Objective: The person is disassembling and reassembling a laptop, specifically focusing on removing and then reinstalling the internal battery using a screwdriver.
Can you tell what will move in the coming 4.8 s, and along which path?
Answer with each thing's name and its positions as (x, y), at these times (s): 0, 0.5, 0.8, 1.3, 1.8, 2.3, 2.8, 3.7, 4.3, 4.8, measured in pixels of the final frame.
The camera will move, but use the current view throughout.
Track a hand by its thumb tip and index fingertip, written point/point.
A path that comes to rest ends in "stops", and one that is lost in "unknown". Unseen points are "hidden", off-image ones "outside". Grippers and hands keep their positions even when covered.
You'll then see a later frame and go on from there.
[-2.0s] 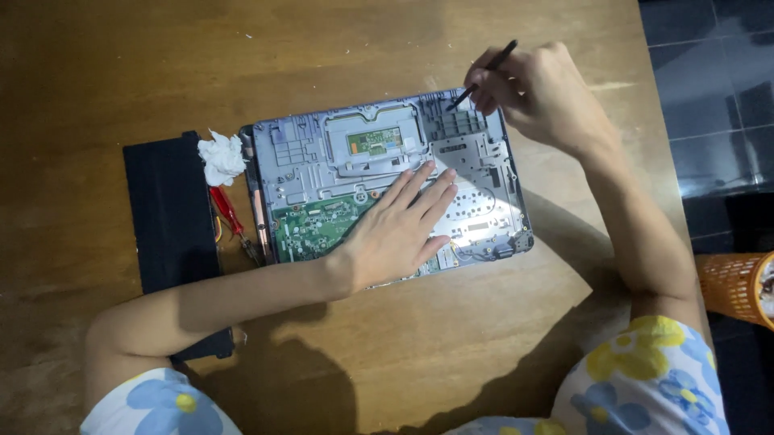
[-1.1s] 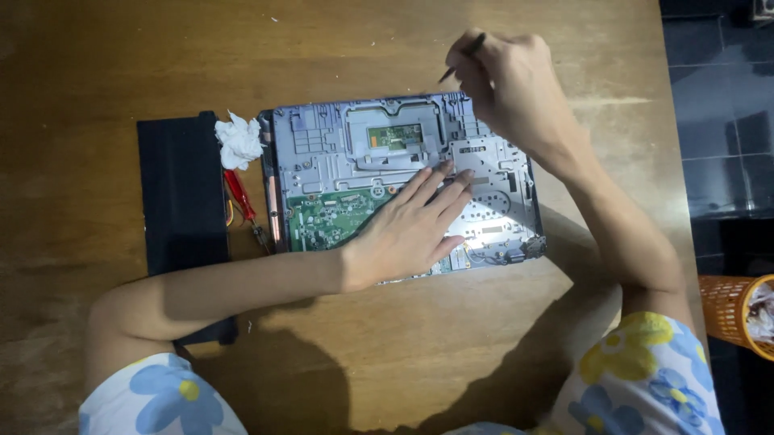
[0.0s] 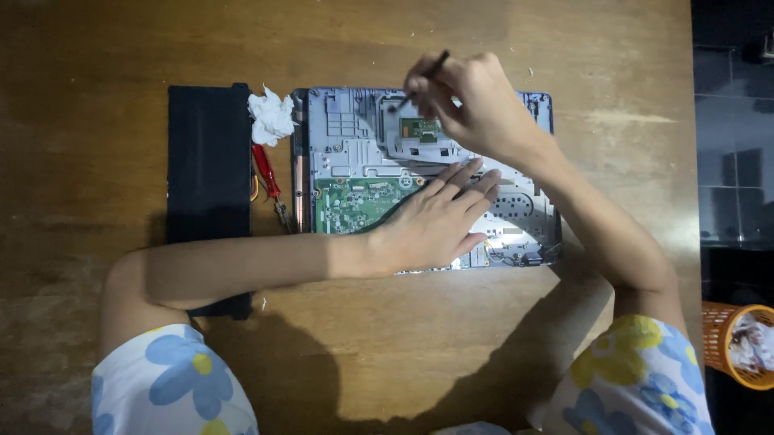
thin black brush: (422, 80) (540, 130) (499, 163) (487, 141) (464, 139) (484, 135) (531, 129) (557, 123) (552, 151) (588, 145)
left hand: (485, 236)/(498, 187) (450, 215)/(458, 208) (409, 182)/(417, 152) (421, 200)/(419, 145) (423, 209)/(420, 145) (421, 207)/(421, 146) (420, 207)/(421, 145) (420, 206)/(421, 145) (421, 207)/(420, 144) (421, 207)/(423, 158)
right hand: (420, 82)/(412, 94) (541, 125)/(530, 132) (497, 161)/(485, 166) (478, 148)/(470, 152) (457, 147)/(449, 153) (482, 137)/(470, 140) (523, 129)/(512, 136) (542, 134)/(533, 132) (545, 150)/(534, 157) (583, 140)/(570, 153)

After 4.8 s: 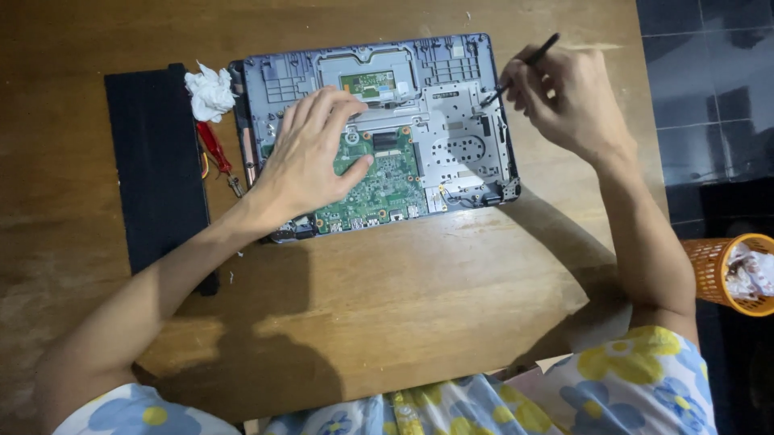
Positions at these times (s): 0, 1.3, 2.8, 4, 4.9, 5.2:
thin black brush: (520, 70) (531, 79) (545, 120) (525, 150) (497, 148) (493, 150)
right hand: (513, 65)/(506, 83) (526, 74)/(518, 90) (535, 123)/(525, 130) (524, 150)/(513, 166) (493, 151)/(480, 162) (488, 154)/(475, 165)

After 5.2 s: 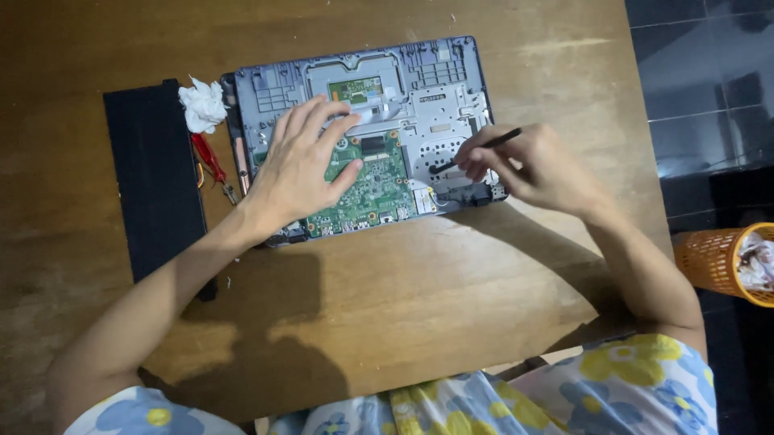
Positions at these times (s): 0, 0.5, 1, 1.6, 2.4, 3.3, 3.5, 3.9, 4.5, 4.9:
thin black brush: (475, 151) (456, 109) (379, 87) (368, 71) (286, 162) (253, 133) (282, 136) (307, 130) (401, 148) (395, 154)
left hand: (359, 164)/(358, 121) (360, 166)/(358, 122) (361, 159)/(361, 133) (301, 148)/(320, 127) (302, 244)/(236, 177) (300, 243)/(246, 184) stops
right hand: (470, 155)/(459, 166) (458, 110)/(446, 113) (384, 84)/(375, 97) (382, 57)/(376, 77) (302, 166)/(303, 172) (264, 138)/(273, 149) (296, 136)/(302, 148) (321, 135)/(325, 149) (406, 143)/(400, 155) (404, 156)/(403, 161)

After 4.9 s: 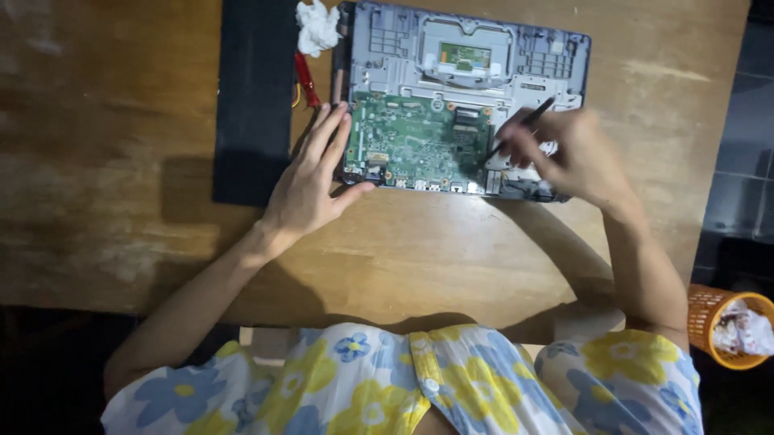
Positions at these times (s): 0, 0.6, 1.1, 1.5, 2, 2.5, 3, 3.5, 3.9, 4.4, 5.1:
thin black brush: (516, 132) (395, 118) (252, 139) (283, 143) stops
flat black laptop battery: (255, 97) (263, 93) (222, 63) (191, 43) (285, 48) (405, 64) (416, 72) (425, 81) (440, 83) stops
crumpled white tissue: (317, 28) (317, 28) (317, 28) (300, 19) outside outside outside (471, 38) (417, 122) (391, 119) outside
left hand: (373, 184)/(350, 115) (297, 130)/(232, 64) (243, 97)/(176, 19) (131, 34)/(229, 25) (232, 36)/(325, 32) (358, 57)/(442, 74) (369, 73)/(437, 91) (380, 85)/(452, 111) (382, 81)/(418, 111) (397, 87)/(400, 112) (402, 106)/(474, 96)
right hand: (506, 135)/(499, 139) (411, 107)/(407, 112) (313, 135)/(300, 131) (316, 46)/(301, 26) outside outside (456, 49)/(437, 31) (478, 80)/(457, 67) (426, 149)/(408, 144) (398, 144)/(383, 144) (550, 31)/(549, 13)

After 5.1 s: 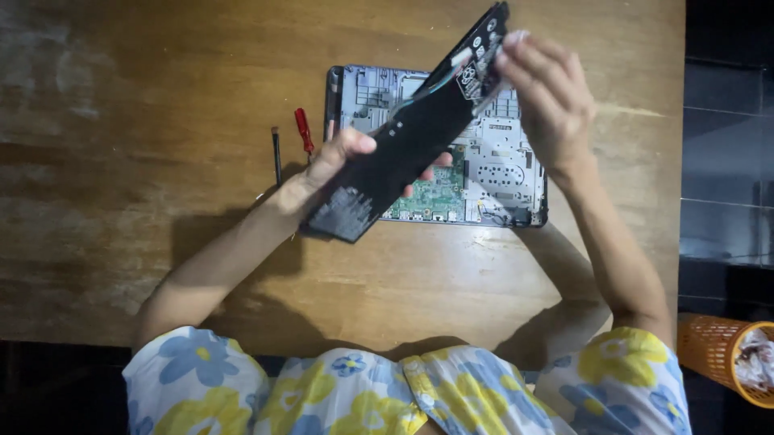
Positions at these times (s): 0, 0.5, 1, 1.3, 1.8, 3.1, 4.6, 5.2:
flat black laptop battery: (414, 130) (446, 127) (412, 123) (402, 137) (254, 95) (491, 101) (449, 108) (456, 108)
crumpled white tissue: (512, 43) (425, 160) (398, 164) (443, 53) (298, 96) stops
left hand: (377, 146)/(442, 137) (418, 136)/(424, 98) (388, 129)/(380, 105) (376, 133)/(372, 109) (242, 39)/(257, 42) (388, 56)/(387, 14) (351, 114)/(360, 83) (351, 115)/(362, 84)
right hand: (499, 83)/(494, 69) (470, 146)/(457, 142) (416, 183)/(397, 167) (462, 84)/(434, 70) (303, 96)/(293, 98) (533, 71)/(562, 105) (474, 78)/(505, 98) (478, 77)/(512, 95)

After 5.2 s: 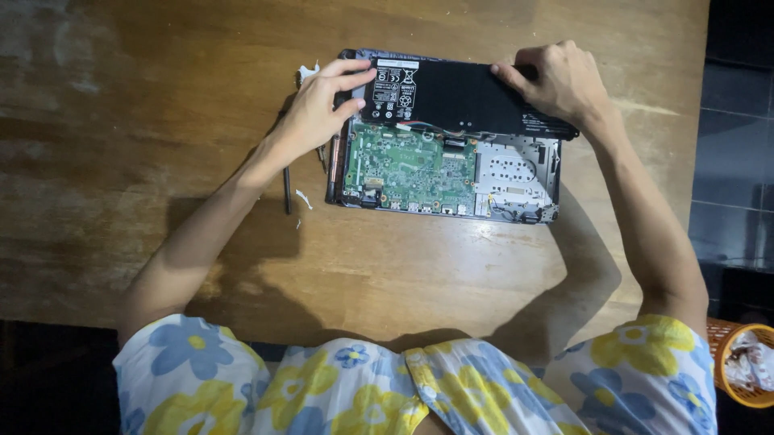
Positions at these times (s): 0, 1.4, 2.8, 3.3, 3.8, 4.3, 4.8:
left hand: (361, 100)/(374, 68) (361, 102)/(372, 73) (378, 130)/(410, 117) (396, 130)/(400, 127) (400, 135)/(399, 130) (408, 146)/(402, 134) (356, 115)/(355, 90)
right hand: (494, 65)/(528, 85) (503, 91)/(523, 71) (526, 134)/(509, 118) (417, 127)/(418, 120) (415, 126)/(417, 124) (414, 128)/(413, 129) (425, 143)/(418, 110)

